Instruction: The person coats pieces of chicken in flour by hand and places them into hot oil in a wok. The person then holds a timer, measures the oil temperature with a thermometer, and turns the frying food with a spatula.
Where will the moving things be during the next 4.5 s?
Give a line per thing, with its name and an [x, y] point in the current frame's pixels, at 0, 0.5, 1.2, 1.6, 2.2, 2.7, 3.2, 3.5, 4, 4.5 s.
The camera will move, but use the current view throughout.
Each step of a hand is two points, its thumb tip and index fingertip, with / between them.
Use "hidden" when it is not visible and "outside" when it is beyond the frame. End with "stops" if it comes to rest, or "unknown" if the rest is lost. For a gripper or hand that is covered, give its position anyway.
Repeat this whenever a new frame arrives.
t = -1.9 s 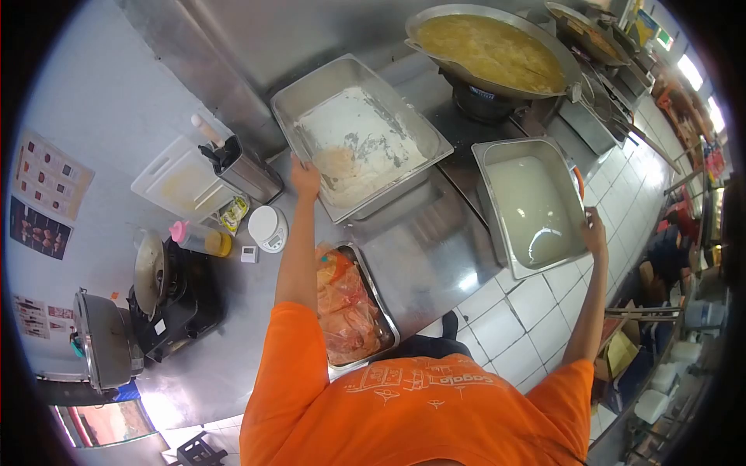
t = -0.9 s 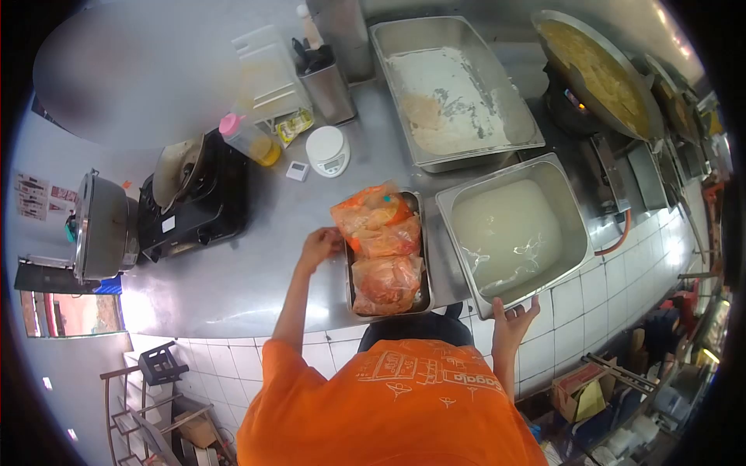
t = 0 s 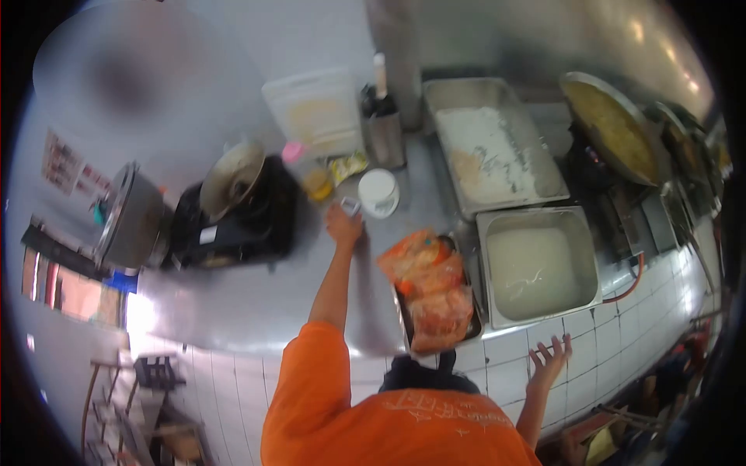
white digital timer: [349, 206] [422, 210] [662, 309] [672, 251] [694, 234] [697, 237] [688, 226] [688, 218] [687, 208] [684, 209]
slotted metal spatula: hidden hidden hidden [697, 243] [692, 220] hidden [718, 171] [703, 161] [690, 144] [683, 138]
left hand: [358, 214]/[336, 203] [421, 212]/[416, 200] [664, 317]/[663, 306] [676, 257]/[674, 248] [699, 239]/[695, 233] [702, 241]/[698, 235] [693, 229]/[689, 225] [693, 221]/[689, 217] [692, 209]/[686, 206] [690, 210]/[684, 208]
right hand: [558, 342]/[566, 336] [477, 457]/outside [588, 432]/[592, 432] [699, 260]/[704, 253] [698, 230]/[696, 223] unknown

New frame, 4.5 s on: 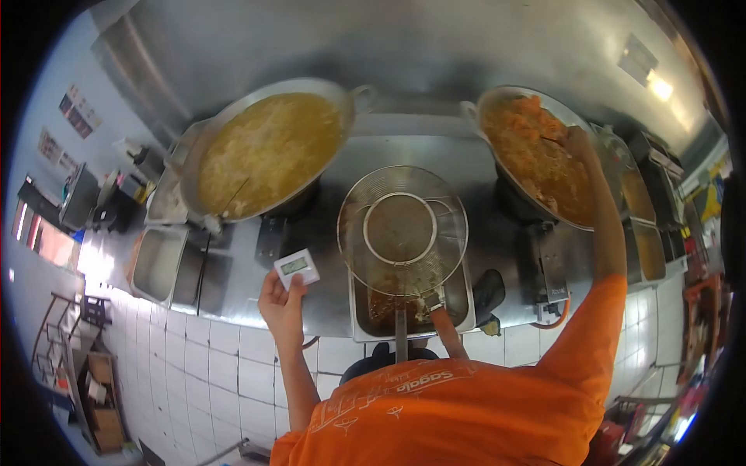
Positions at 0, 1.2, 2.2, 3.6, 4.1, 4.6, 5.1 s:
white digital timer: [296, 269] [303, 282] [271, 298] [222, 334] [222, 332] [222, 328] [265, 326]
slotted metal spatula: [555, 141] [599, 190] [566, 153] [564, 160] stops
left hand: [298, 276]/[287, 268] [305, 291]/[294, 278] [262, 310]/[261, 297] [219, 346]/[214, 334] [219, 344]/[216, 331] [220, 340]/[215, 329] [256, 331]/[254, 328]
right hand: [559, 133]/[569, 140] [626, 161]/[635, 166] [566, 158]/[576, 158] [558, 157]/[574, 158] [562, 164]/[580, 154] stops

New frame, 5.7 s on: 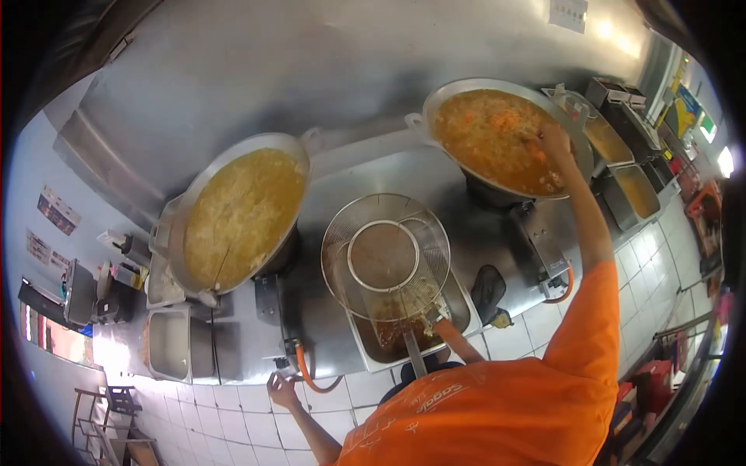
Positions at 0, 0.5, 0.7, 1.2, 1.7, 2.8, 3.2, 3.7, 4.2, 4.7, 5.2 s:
white digital timer: [283, 375] [291, 420] [282, 390] [280, 367] [280, 396] hidden hidden hidden hidden hidden hidden
slotted metal spatula: [534, 137] [513, 134] [523, 144] [575, 166] [566, 140] [509, 137] [517, 135] [588, 150] [566, 177] [547, 178] [537, 177]
left hand: [278, 374]/[274, 373] [290, 417]/[287, 415] [281, 385]/[272, 382] [286, 365]/[278, 363] [280, 393]/[271, 390] [344, 429]/[348, 432] [344, 423]/[348, 427] [346, 417]/[350, 422] [350, 415]/[353, 420] stops
right hand: [536, 137]/[541, 134] [522, 137]/[526, 131] [540, 139]/[544, 132] [601, 133]/[607, 129] [574, 150]/[578, 146] [533, 147]/[534, 140] [552, 148]/[552, 141] [608, 118]/[616, 111] [589, 169]/[596, 168] [570, 172]/[579, 172] [565, 192]/[566, 184]

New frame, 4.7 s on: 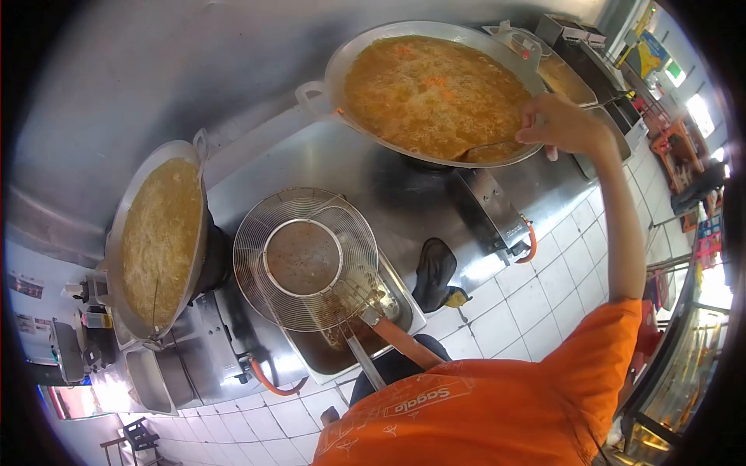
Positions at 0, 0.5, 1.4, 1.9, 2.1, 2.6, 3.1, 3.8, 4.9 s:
slotted metal spatula: [492, 146] [477, 143] [474, 153] [478, 152] [517, 155] [498, 127] [464, 72] [496, 64] [477, 77]
left hand: [329, 406]/[334, 410] [332, 406]/[336, 410] [332, 405]/[336, 409] [334, 404]/[338, 409] [334, 402]/[339, 407] [337, 399]/[342, 402] [336, 391]/[341, 395] [337, 392]/[342, 396] [340, 400]/[344, 404]
right hand: [526, 136]/[539, 134] [519, 161]/[520, 150] [527, 186]/[530, 174] [536, 181]/[538, 170] [567, 155]/[571, 144] [514, 115]/[527, 111] [469, 76]/[477, 70] [530, 53]/[535, 43] [481, 82]/[488, 80]

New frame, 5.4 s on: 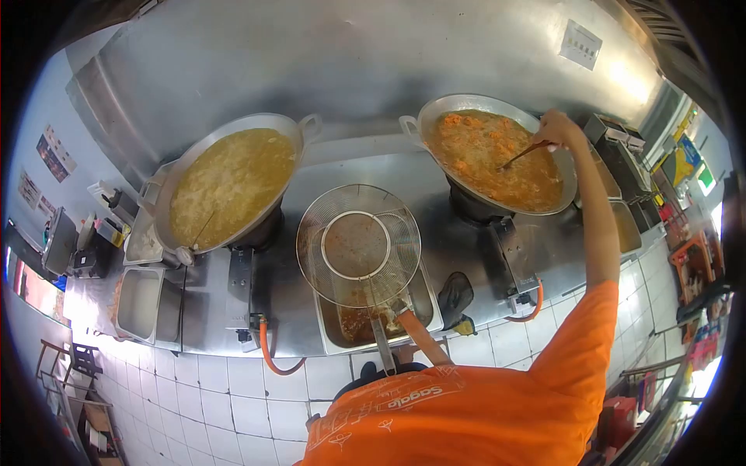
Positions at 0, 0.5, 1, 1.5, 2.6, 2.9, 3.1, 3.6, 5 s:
slotted metal spatula: [523, 153] [545, 146] [504, 175] [354, 307] [188, 225] [208, 204] [208, 190] [196, 159] [226, 164]
dial probe thermometer: [184, 255] [184, 255] [184, 255] [184, 255] [148, 264] [105, 251] [97, 248] [93, 243] [86, 215]
left hand: [318, 413]/[320, 418] [317, 419]/[321, 424] [316, 429]/[318, 433] [259, 447]/[259, 448] [143, 262]/[143, 254] [98, 249]/[99, 241] [90, 247]/[92, 238] [83, 243]/[90, 236] [75, 216]/[83, 205]
right hand: [539, 141]/[550, 137] [568, 141]/[573, 135] [550, 212]/[560, 205] [385, 320]/[394, 316] [192, 210]/[193, 198] [211, 205]/[215, 198] [211, 190]/[215, 181] [203, 154]/[202, 147] [237, 157]/[238, 150]

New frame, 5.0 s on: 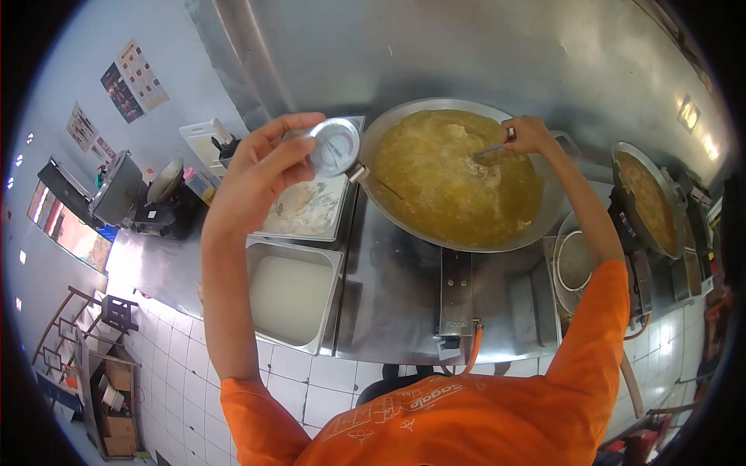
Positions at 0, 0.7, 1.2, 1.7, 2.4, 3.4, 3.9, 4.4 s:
slotted metal spatula: [488, 150] [452, 164] [520, 157] [501, 214] [468, 148] [550, 177] [483, 154] [455, 160]
dial probe thermometer: [333, 147] [330, 129] [365, 192] [360, 187] [335, 156] [357, 156] [319, 129] [341, 125]
left hand: [309, 136]/[321, 123] [307, 109]/[325, 109] [362, 162]/[374, 159] [342, 160]/[364, 160] [311, 130]/[336, 135] [333, 131]/[359, 126] [292, 110]/[314, 109] [309, 105]/[331, 109]
right hand: [509, 149]/[510, 142] [485, 161]/[479, 154] [566, 120]/[573, 111] [529, 194]/[536, 181] [482, 154]/[483, 145] [579, 157]/[578, 145] [501, 159]/[504, 148] [488, 155]/[489, 146]

